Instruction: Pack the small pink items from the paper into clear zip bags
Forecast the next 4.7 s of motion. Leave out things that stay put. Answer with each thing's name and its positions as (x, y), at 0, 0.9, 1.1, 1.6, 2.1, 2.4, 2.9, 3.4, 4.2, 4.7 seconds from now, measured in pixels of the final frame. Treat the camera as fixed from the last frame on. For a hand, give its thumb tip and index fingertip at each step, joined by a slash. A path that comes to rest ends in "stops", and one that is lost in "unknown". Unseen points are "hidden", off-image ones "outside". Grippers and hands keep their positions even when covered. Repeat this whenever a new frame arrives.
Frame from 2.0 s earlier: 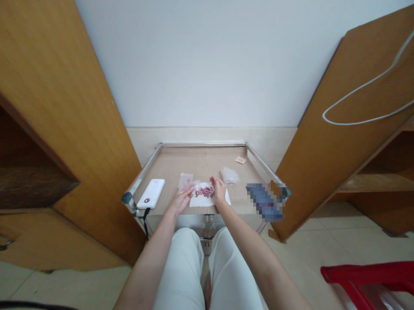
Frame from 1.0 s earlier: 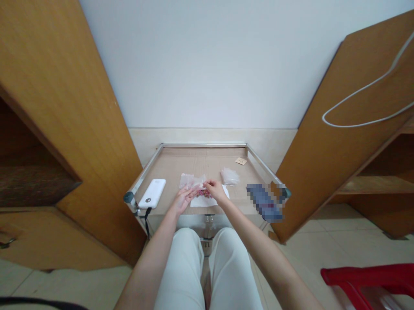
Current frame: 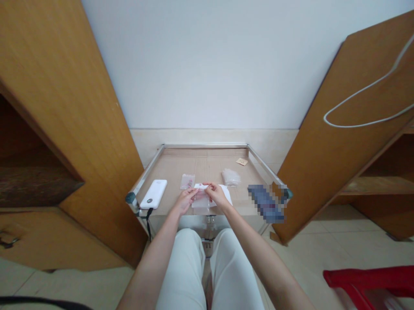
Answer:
right hand: (206, 190)/(203, 185) (207, 191)/(211, 196) (207, 191)/(210, 197) (205, 192)/(208, 196) (207, 191)/(210, 197) (207, 191)/(210, 196) (205, 193)/(205, 196) (205, 194)/(204, 196) (208, 190)/(205, 188) (209, 189)/(206, 193)

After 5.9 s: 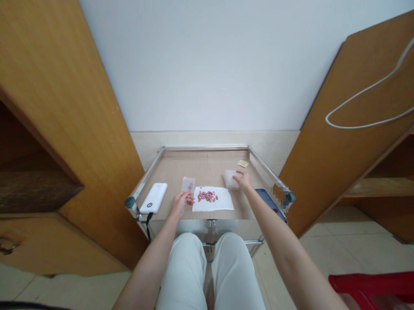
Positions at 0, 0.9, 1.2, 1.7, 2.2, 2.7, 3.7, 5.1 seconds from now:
left hand: (190, 192)/(191, 194) (190, 192)/(191, 194) (190, 192)/(191, 194) (190, 193)/(191, 194) (189, 192)/(191, 194) (192, 192)/(192, 193) (190, 190)/(192, 188) (187, 191)/(185, 187)
right hand: (234, 176)/(235, 171) (232, 177)/(228, 174) (233, 176)/(229, 173) (233, 174)/(230, 170) (227, 179)/(222, 175) (222, 192)/(218, 191) stops

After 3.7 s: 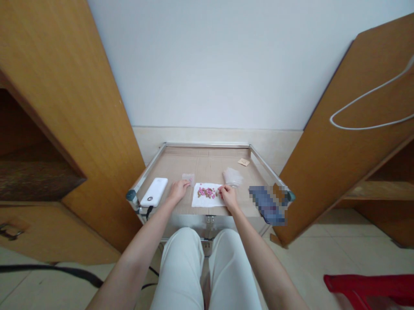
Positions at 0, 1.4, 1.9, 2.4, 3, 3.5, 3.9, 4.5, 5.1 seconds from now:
clear zip bag with pink items: (188, 181) (191, 184) (192, 187) (190, 188) (189, 188) stops
right hand: (222, 189)/(218, 191) (221, 189)/(218, 191) (201, 186)/(200, 189) (198, 186)/(197, 190) (193, 190)/(192, 191) (193, 190)/(191, 191) (193, 188)/(191, 189) (191, 187)/(190, 187) (194, 184)/(195, 182)

